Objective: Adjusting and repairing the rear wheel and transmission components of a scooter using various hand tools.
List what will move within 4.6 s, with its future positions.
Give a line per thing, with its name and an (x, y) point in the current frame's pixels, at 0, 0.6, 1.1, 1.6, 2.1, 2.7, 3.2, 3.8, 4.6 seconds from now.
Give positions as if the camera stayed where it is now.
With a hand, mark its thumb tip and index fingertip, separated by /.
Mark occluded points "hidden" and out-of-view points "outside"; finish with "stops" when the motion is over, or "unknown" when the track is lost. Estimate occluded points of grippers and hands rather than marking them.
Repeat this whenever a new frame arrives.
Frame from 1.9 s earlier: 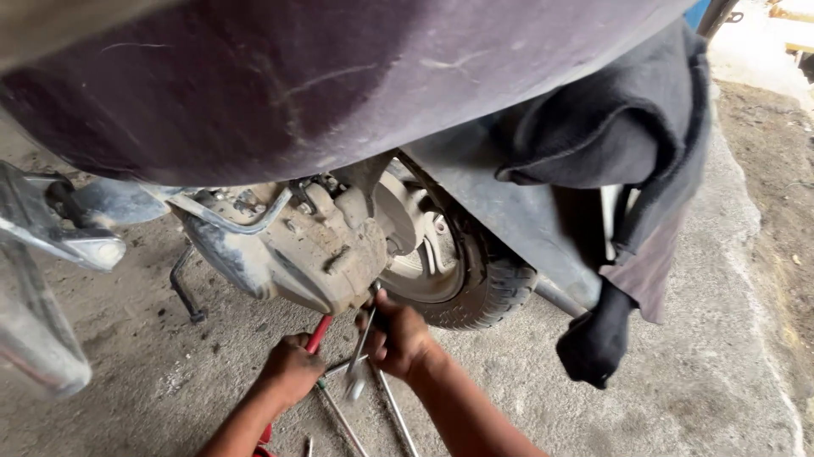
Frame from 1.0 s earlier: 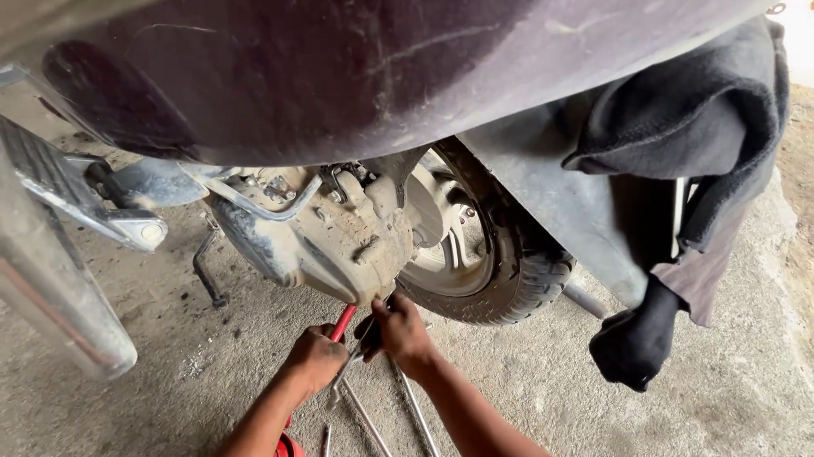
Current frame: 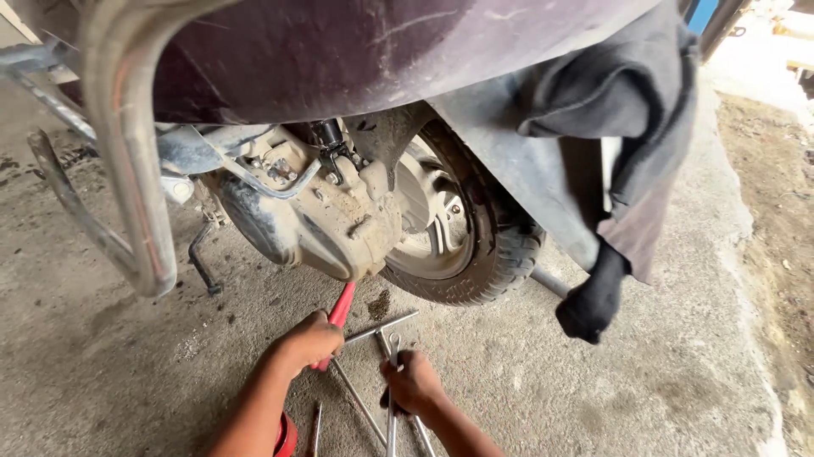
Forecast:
red-handled pliers: (337, 316) (399, 410) (408, 334) (403, 314) (412, 305) (413, 292) (416, 298) (428, 356) hidden
silver combination spanner: (392, 400) (353, 415) stops
left hand: (336, 334)/(332, 332) (386, 355)/(368, 380) (358, 286)/(368, 300) (349, 255)/(359, 263) (356, 252)/(342, 253) (359, 257)/(328, 257) (356, 254)/(329, 261) (390, 262)/(391, 262) (387, 253)/(393, 251)
right hand: (384, 361)/(386, 373) (381, 366)/(380, 376) (417, 360)/(401, 339) (433, 338)/(383, 312) (433, 340)/(389, 309) (427, 350)/(417, 321) (426, 347)/(395, 331) (421, 393)/(407, 380) (424, 430)/(420, 427)

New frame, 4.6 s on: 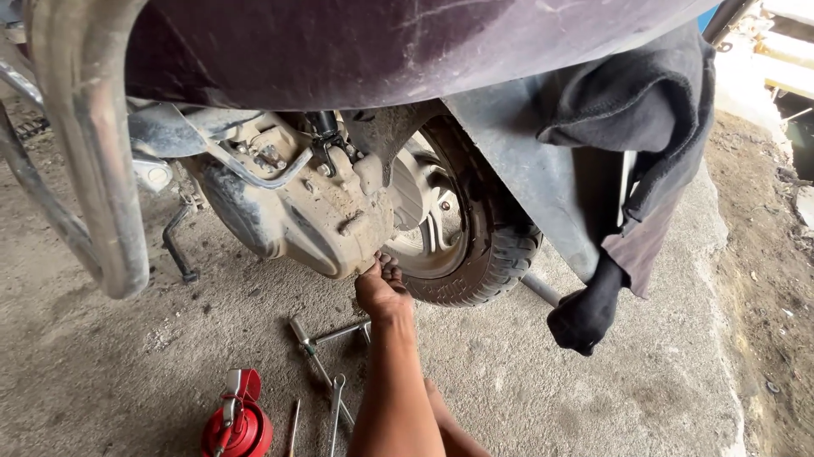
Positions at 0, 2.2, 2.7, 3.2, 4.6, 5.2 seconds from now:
red-handled pliers: hidden hidden (357, 360) (357, 360) (389, 333) (385, 324)
scooter rear wheel: (445, 213) (436, 221) (426, 219) stops
left hand: (369, 257)/(375, 255) (408, 314)/(397, 265) (450, 311)/(422, 280) (444, 319)/(405, 270) (357, 281)/(339, 276) (346, 308)/(351, 304)

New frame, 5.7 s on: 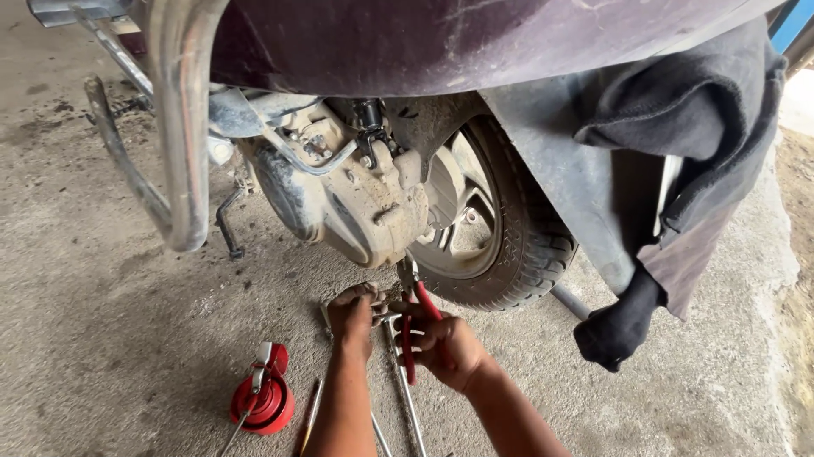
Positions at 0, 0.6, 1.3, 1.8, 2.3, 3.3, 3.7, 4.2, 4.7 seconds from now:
red-handled pliers: (416, 311) (414, 349) (414, 364) (412, 370) (416, 372) (413, 372) (422, 367) stops
left hand: (371, 296)/(375, 294) (392, 260)/(397, 266) (371, 299)/(362, 295) (379, 320)/(380, 320) (388, 337)/(387, 328) (383, 324)/(383, 319) (382, 318)/(382, 319) (363, 317)/(362, 313) (360, 336)/(347, 326)
right hand: (414, 344)/(405, 320) (428, 382)/(418, 377) (427, 328)/(429, 335) (424, 355)/(415, 362) (425, 359)/(416, 363) (413, 345)/(406, 344) (386, 270)/(386, 278) (380, 305)/(387, 301) (400, 341)/(417, 325)

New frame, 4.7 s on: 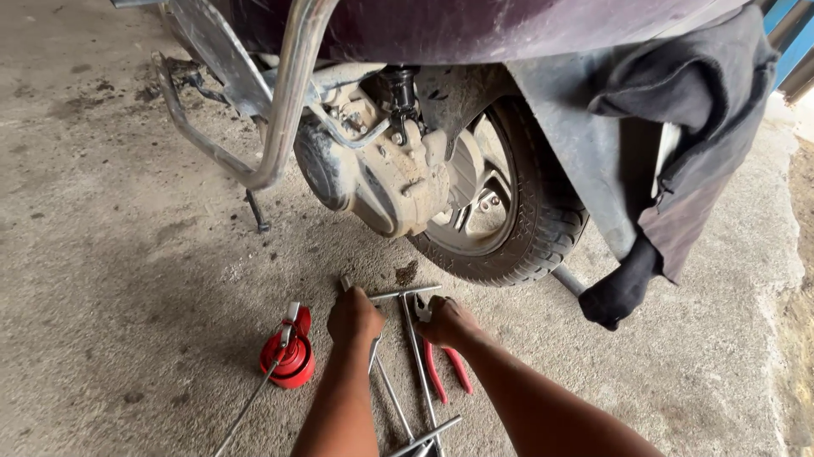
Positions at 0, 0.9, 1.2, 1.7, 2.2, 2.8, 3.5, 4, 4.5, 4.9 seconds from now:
red-handled pliers: (439, 352) (435, 352) (449, 361) (429, 320) (439, 314) (444, 321) stops
silver combination spanner: (373, 357) (373, 326) (381, 317) (373, 384) (388, 369) hidden hidden (381, 387) stops
T-handle socket wrench: (388, 387) (380, 375) (386, 367) (389, 369) (395, 385) (394, 390) stops
left hand: (376, 316)/(364, 306) (377, 334)/(365, 332) (385, 323)/(373, 324) (391, 325)/(380, 327) (405, 297)/(398, 304) (405, 284)/(409, 277) (406, 286)/(413, 277) (349, 227)/(336, 219) (317, 279)/(310, 263) (197, 296)/(202, 285)
right hand: (415, 324)/(431, 310) (432, 363)/(450, 350) (442, 345)/(446, 344) (425, 318)/(425, 314) (432, 334)/(437, 329) (434, 249)/(430, 249) (434, 242)/(426, 249) (399, 259)/(401, 259) (361, 276)/(368, 277) (307, 257)/(315, 265)

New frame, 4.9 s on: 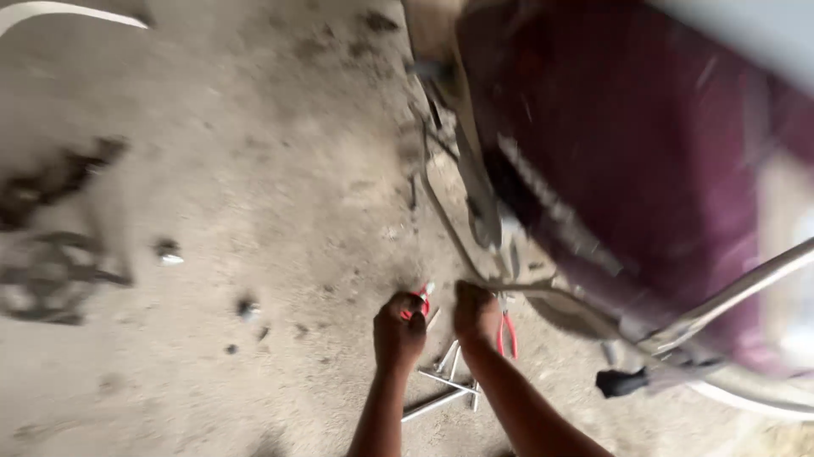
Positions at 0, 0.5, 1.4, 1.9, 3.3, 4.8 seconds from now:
left hand: (417, 308)/(419, 301) (285, 239)/(289, 228) outside outside outside outside
right hand: (465, 290)/(465, 293) (431, 169)/(429, 169) outside outside outside outside

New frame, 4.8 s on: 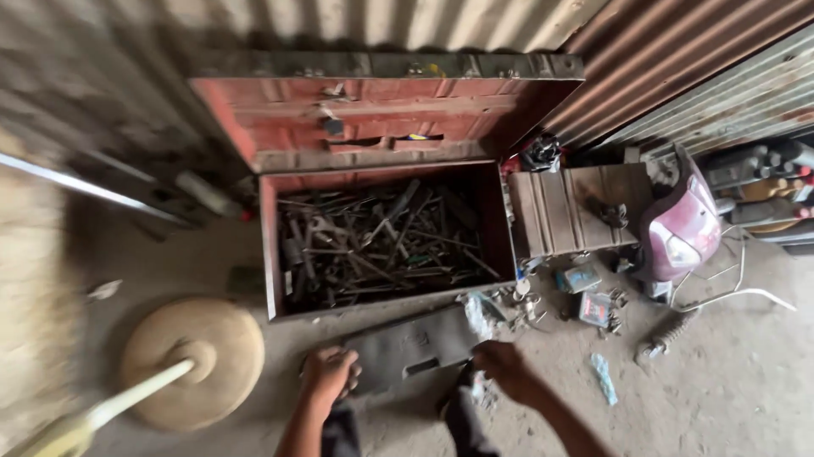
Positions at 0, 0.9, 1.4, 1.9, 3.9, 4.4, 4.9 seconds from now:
metal locking pliers: hidden hidden hidden hidden (434, 263) (492, 325) (527, 273)
left hand: (353, 354)/(355, 362) (415, 366)/(418, 362) (424, 344)/(417, 342) (464, 359)/(458, 356) (422, 271)/(418, 270) (487, 351)/(481, 357) (477, 306)/(485, 314)
right hand: (477, 356)/(472, 354) (548, 312)/(550, 312) (541, 339)/(558, 335) (558, 340)/(568, 338) (565, 355)/(569, 354) (541, 301)/(517, 316) (528, 279)/(516, 276)

